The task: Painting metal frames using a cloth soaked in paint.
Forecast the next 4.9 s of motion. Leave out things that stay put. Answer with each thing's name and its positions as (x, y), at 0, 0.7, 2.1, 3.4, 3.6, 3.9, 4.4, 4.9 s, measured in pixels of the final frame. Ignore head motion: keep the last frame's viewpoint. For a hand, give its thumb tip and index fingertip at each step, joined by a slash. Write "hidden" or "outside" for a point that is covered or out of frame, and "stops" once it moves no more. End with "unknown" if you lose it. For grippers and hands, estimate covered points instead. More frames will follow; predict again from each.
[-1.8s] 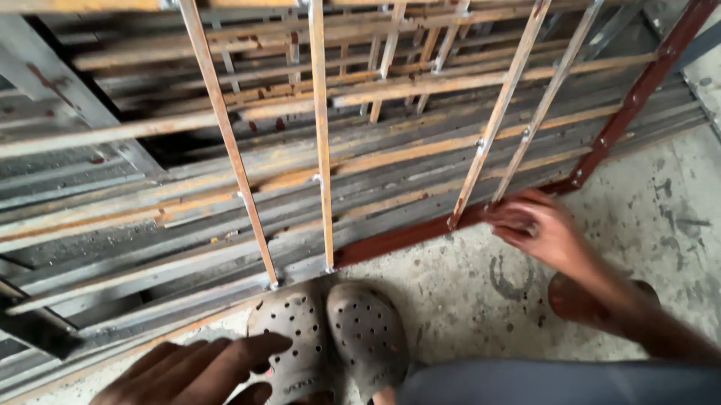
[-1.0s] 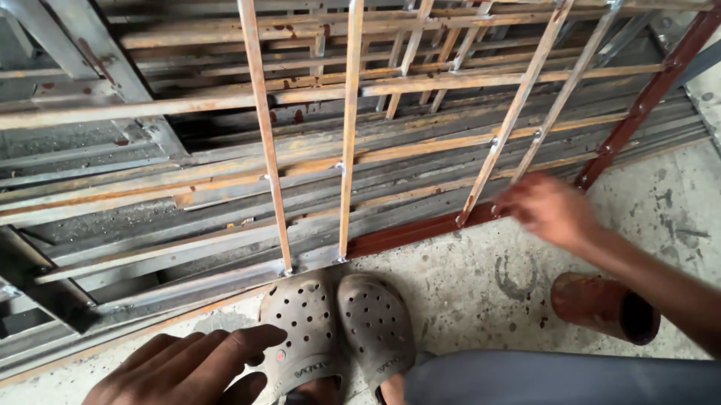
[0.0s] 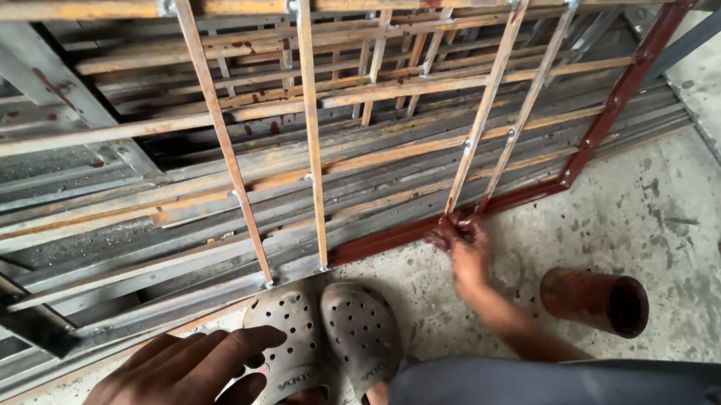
paint-soaked cloth: (451, 231) (376, 236) (340, 250) (419, 145) (427, 66) (312, 113) (156, 312) (95, 323)
left hand: (256, 378)/(269, 341) (90, 354)/(104, 291) outside/(176, 355) outside outside outside outside outside
right hand: (450, 225)/(453, 218) (379, 240)/(370, 224) (342, 259)/(332, 253) (432, 143)/(413, 124) (439, 47)/(405, 23) (351, 119)/(294, 98) (196, 315)/(157, 308) (135, 324)/(97, 328)

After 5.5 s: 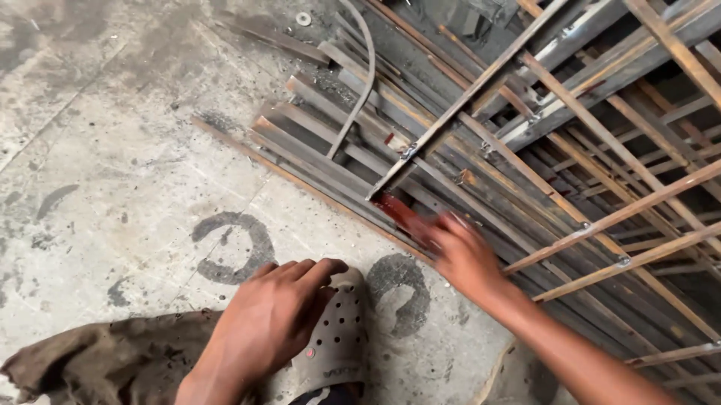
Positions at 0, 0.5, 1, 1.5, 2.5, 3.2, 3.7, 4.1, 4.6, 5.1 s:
paint-soaked cloth: (424, 230) (396, 203) (457, 251) (481, 273) (516, 297) (502, 291) (510, 296) (507, 299) (513, 298) (491, 292)
left hand: (326, 297)/(335, 267) (331, 299)/(346, 265) (327, 299)/(344, 263) (343, 313)/(355, 278) (339, 318)/(349, 285) (332, 321)/(343, 289) (319, 316)/(326, 286) (317, 321)/(324, 290) (319, 317)/(323, 290) (328, 316)/(342, 286)
right hand: (444, 256)/(426, 221) (414, 218)/(395, 204) (474, 272)/(457, 246) (505, 290)/(486, 272) (518, 307)/(509, 288) (497, 299)/(498, 290) (506, 297)/(510, 292) (500, 300)/(505, 290) (509, 293)/(513, 285) (485, 287)/(479, 283)

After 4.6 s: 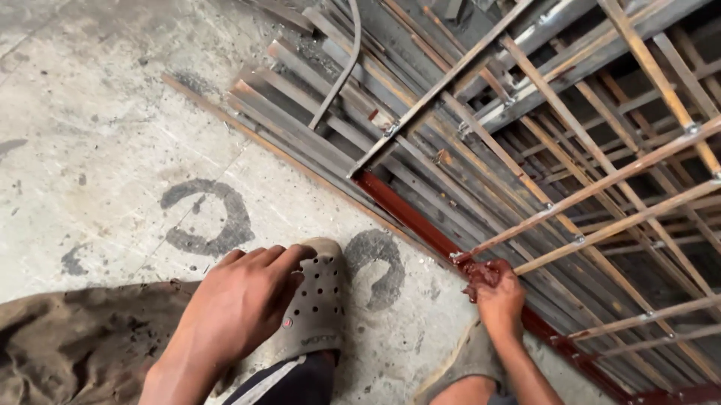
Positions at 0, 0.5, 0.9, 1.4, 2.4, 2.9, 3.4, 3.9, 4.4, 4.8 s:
paint-soaked cloth: (482, 277) (462, 271) (531, 276) (487, 275) (479, 270) (483, 264) (447, 238) (452, 236) (458, 234) (457, 244)
left hand: (295, 284)/(300, 257) (304, 283)/(319, 254) (293, 285)/(306, 256) (288, 285)/(292, 262) (275, 297)/(281, 270) (258, 295)/(276, 263) (261, 306)/(279, 264) (263, 303)/(280, 268) (256, 302)/(276, 270) (259, 304)/(271, 274)
right hand: (478, 272)/(482, 264) (456, 266)/(451, 262) (523, 264)/(516, 264) (494, 285)/(477, 258) (496, 275)/(496, 273) (501, 274)/(494, 271) (468, 234)/(446, 224) (457, 244)/(445, 236) (467, 241)/(452, 215) (472, 260)/(452, 219)

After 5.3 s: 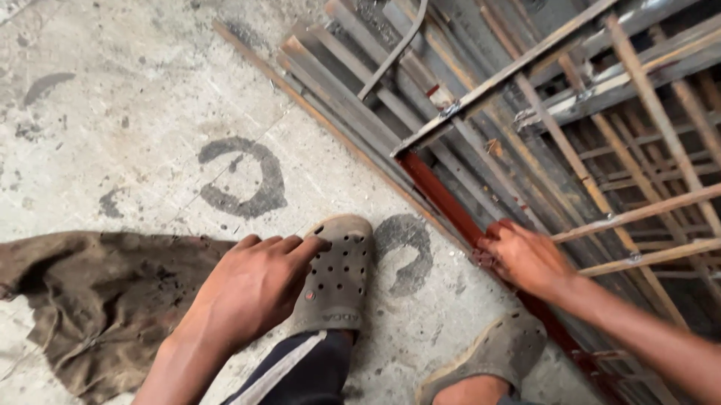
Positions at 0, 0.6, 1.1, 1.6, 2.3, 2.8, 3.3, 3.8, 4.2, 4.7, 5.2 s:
paint-soaked cloth: (487, 252) (496, 262) (481, 255) (546, 264) (520, 293) (511, 296) (492, 263) (506, 260) (521, 280) (572, 277) (507, 266)
left hand: (292, 278)/(306, 255) (294, 280)/(313, 254) (303, 277)/(328, 250) (306, 283)/(333, 251) (308, 281)/(318, 267) (306, 271)/(321, 251) (270, 289)/(298, 250) (268, 282)/(289, 253) (271, 284)/(284, 255) (261, 295)/(280, 261) (280, 290)/(291, 265)
right hand: (499, 267)/(476, 239) (506, 262)/(500, 255) (498, 263)/(474, 218) (563, 281)/(523, 244) (534, 298)/(521, 285) (523, 300)/(501, 272) (507, 277)/(502, 262) (525, 269)/(519, 261) (530, 285)/(517, 262) (581, 293)/(553, 268) (518, 271)/(519, 271)

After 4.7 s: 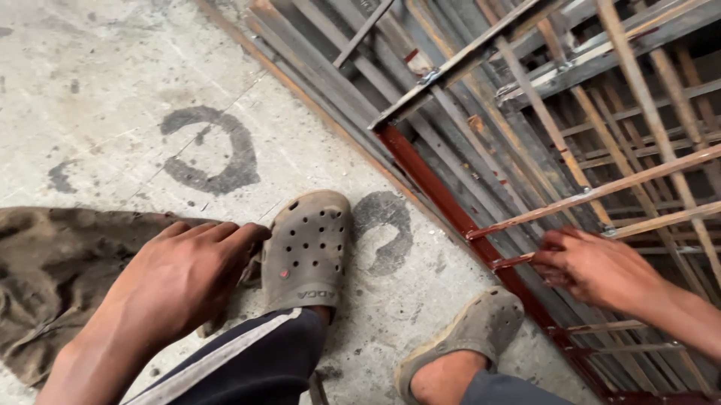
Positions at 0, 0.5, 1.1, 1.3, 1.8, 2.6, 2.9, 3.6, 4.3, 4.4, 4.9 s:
paint-soaked cloth: (551, 259) (488, 251) (501, 252) (588, 282) (542, 294) (515, 284) (510, 284) (516, 286) (515, 289) (514, 287) (509, 292)
left hand: (229, 278)/(250, 243) (250, 272)/(263, 247) (253, 273)/(265, 243) (241, 277)/(264, 243) (232, 282)/(244, 228) (236, 269)/(261, 222) (244, 268)/(265, 226) (251, 267)/(260, 232) (252, 265)/(265, 228) (250, 269)/(254, 239) (257, 260)/(265, 234)
right hand: (559, 274)/(532, 250) (499, 256)/(500, 256) (511, 259)/(506, 255) (593, 298)/(572, 261) (532, 292)/(533, 279) (529, 274)/(523, 266) (517, 285)/(520, 277) (518, 283)/(514, 273) (513, 287)/(515, 278) (516, 289)/(517, 276) (511, 290)/(512, 282)

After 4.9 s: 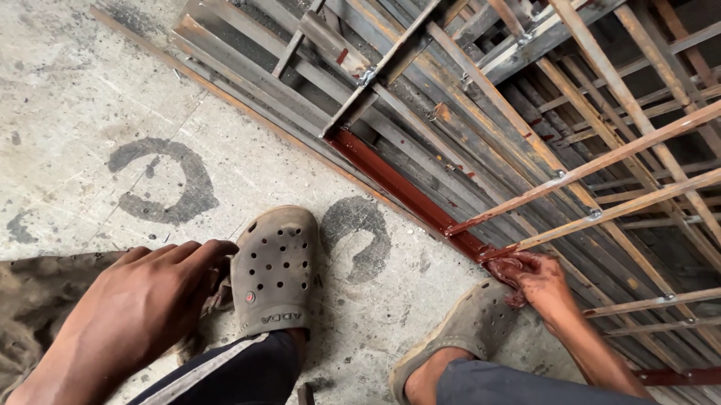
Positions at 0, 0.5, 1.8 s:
paint-soaked cloth: (506, 272) (496, 272) (494, 261)
left hand: (207, 290)/(215, 261) (206, 294)/(214, 257) (162, 287)/(177, 248)
right hand: (507, 271)/(508, 261) (491, 266)/(492, 262) (510, 287)/(479, 264)

